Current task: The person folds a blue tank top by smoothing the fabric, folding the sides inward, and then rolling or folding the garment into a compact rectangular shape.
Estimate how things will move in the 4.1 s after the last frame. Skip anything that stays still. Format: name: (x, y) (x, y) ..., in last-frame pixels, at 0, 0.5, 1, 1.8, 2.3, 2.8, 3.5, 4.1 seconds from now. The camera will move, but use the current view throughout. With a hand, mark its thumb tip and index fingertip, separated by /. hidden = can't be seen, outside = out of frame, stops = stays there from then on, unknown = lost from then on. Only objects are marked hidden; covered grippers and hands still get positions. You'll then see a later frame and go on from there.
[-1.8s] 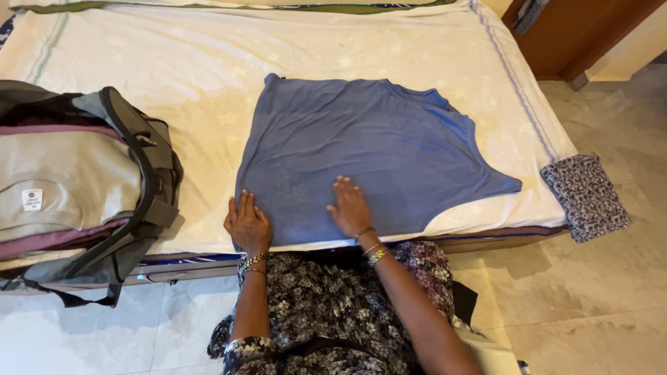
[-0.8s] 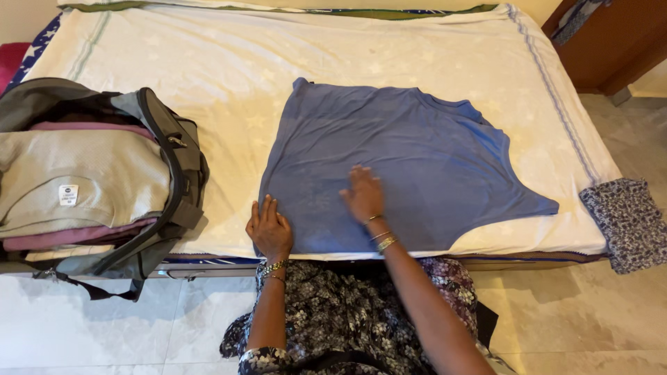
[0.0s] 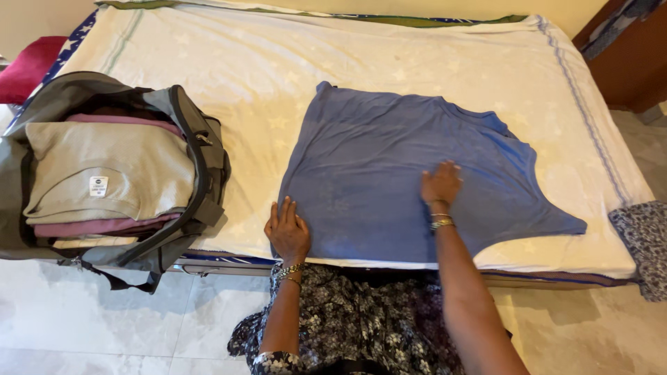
left hand: (297, 216)/(292, 203) (294, 218)/(288, 202) (294, 217)/(289, 203) (295, 233)/(283, 217) (292, 238)/(273, 229) (283, 237)/(262, 243) (276, 238)/(264, 239) (278, 236)/(269, 238)
right hand: (425, 171)/(445, 159) (286, 195)/(289, 171) (413, 202)/(428, 184) (370, 229)/(387, 209) (345, 247)/(347, 221) (453, 222)/(471, 206) (311, 240)/(320, 214) (439, 221)/(447, 203)

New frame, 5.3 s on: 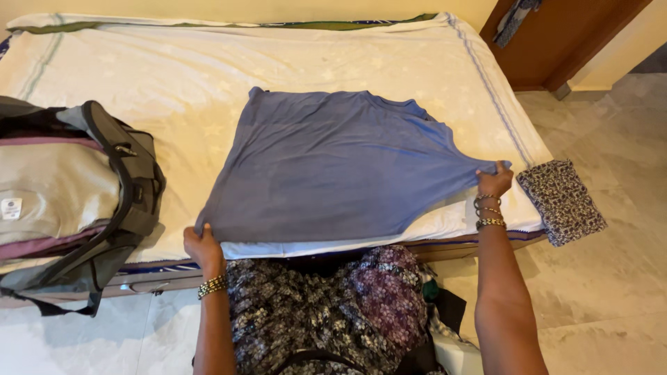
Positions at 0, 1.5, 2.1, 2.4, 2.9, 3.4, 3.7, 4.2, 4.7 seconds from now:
blue tank top: (342, 167) (338, 215) stops
left hand: (208, 224)/(205, 233) (240, 226)/(222, 217) (235, 213)/(218, 203) stops
right hand: (475, 168)/(500, 156) (441, 156)/(434, 153) (469, 126)/(465, 131) (465, 132)/(461, 134) (409, 153)/(412, 146) (413, 134)/(414, 135) (413, 136)/(409, 134) (375, 138)/(380, 138) (361, 130)/(365, 129)

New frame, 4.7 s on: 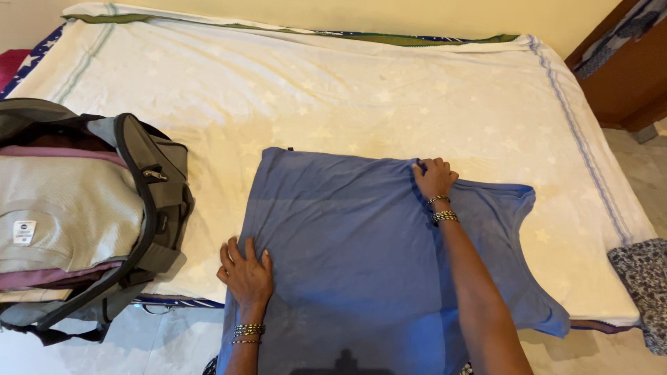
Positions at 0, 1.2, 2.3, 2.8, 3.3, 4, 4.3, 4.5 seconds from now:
left hand: (265, 252)/(248, 238) (261, 249)/(245, 237) (260, 247)/(244, 236) (260, 248)/(246, 236) (262, 248)/(240, 236) (265, 227)/(248, 222) (267, 200)/(255, 199) (269, 193)/(263, 196)
right hand: (416, 167)/(420, 166) (336, 175)/(354, 156) (269, 160)/(281, 140) (257, 234)/(265, 204) (413, 220)/(429, 202) (463, 227)/(476, 210) (506, 203)/(517, 188) (507, 197)/(527, 171)

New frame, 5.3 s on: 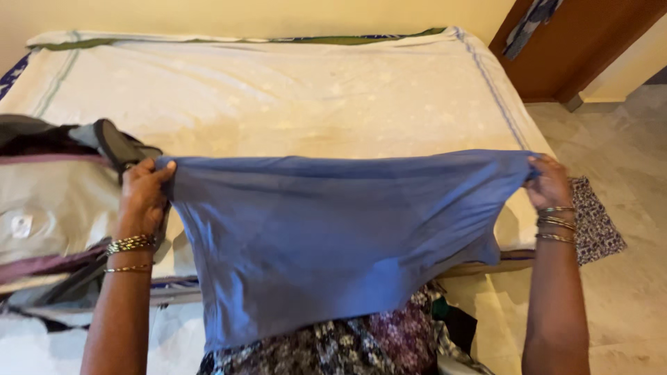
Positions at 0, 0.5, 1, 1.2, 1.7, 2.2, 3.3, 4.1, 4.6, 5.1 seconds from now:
blue tank top: (344, 231) (343, 225) (346, 75) (360, 163) (344, 205) (342, 200) (339, 213) (339, 215) (333, 245) (334, 242)
left hand: (173, 163)/(173, 163) (149, 140)/(150, 136) (67, 66)/(70, 68) (151, 190)/(154, 186) (227, 271)/(220, 260) (224, 265)/(224, 259) (223, 286)/(221, 300) (207, 285)/(192, 288) (187, 350)/(175, 346) (211, 285)/(207, 281)
right hand: (532, 158)/(528, 157) (584, 115)/(583, 114) (628, 68)/(630, 60) (577, 162)/(574, 156) (487, 239)/(486, 227) (390, 228)/(396, 213) (425, 270)/(425, 266) (459, 244)/(474, 232) (469, 292)/(467, 272) (452, 227)/(454, 225)

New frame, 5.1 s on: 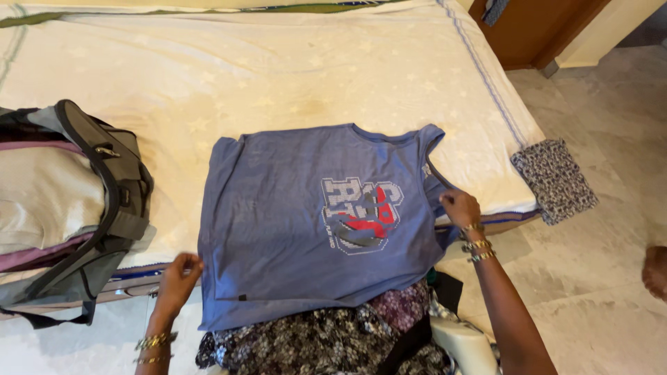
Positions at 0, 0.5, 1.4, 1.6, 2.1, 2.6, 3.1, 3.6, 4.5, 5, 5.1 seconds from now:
blue tank top: (325, 217) (336, 220) (316, 141) (309, 52) (336, 138) (334, 166) (335, 178) stops
left hand: (202, 265)/(198, 261) (228, 199)/(215, 198) (110, 59)/(103, 35) outside (206, 188)/(213, 178) (205, 231)/(209, 221) (225, 250)/(220, 244) (219, 253)/(216, 244) (215, 244)/(211, 229) (216, 241)/(214, 217) (215, 236)/(209, 214)
right hand: (441, 197)/(443, 196) (416, 154)/(430, 154) (485, 54)/(486, 52) outside (468, 137)/(468, 133) (459, 155)/(457, 148) (457, 174)/(457, 161) (476, 171)/(480, 155) (421, 183)/(423, 173) (404, 199)/(414, 185) (408, 199)/(416, 189)

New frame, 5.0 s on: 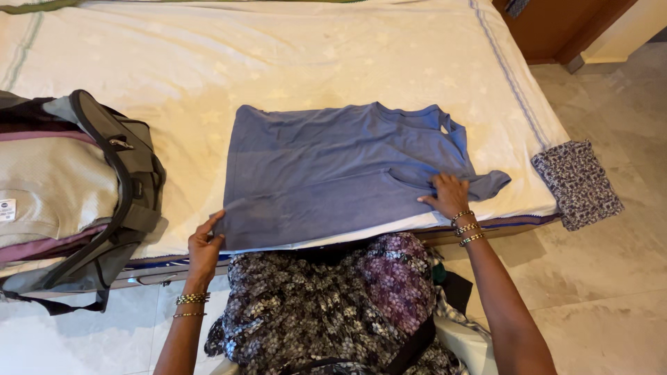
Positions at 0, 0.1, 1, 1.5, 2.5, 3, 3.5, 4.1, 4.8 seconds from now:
blue tank top: (346, 175) (346, 176) (346, 178) (347, 185) outside (337, 130) (329, 168) (331, 149) (346, 116)
left hand: (225, 237)/(223, 212) (224, 232)/(219, 209) (225, 249)/(216, 216) (230, 261)/(232, 246) outside (204, 191)/(221, 183) (223, 242)/(233, 236) (245, 213)/(217, 191) (213, 133)/(192, 92)
right hand: (419, 199)/(430, 184) (423, 198)/(431, 188) (393, 200)/(397, 195) (437, 237)/(432, 229) unknown

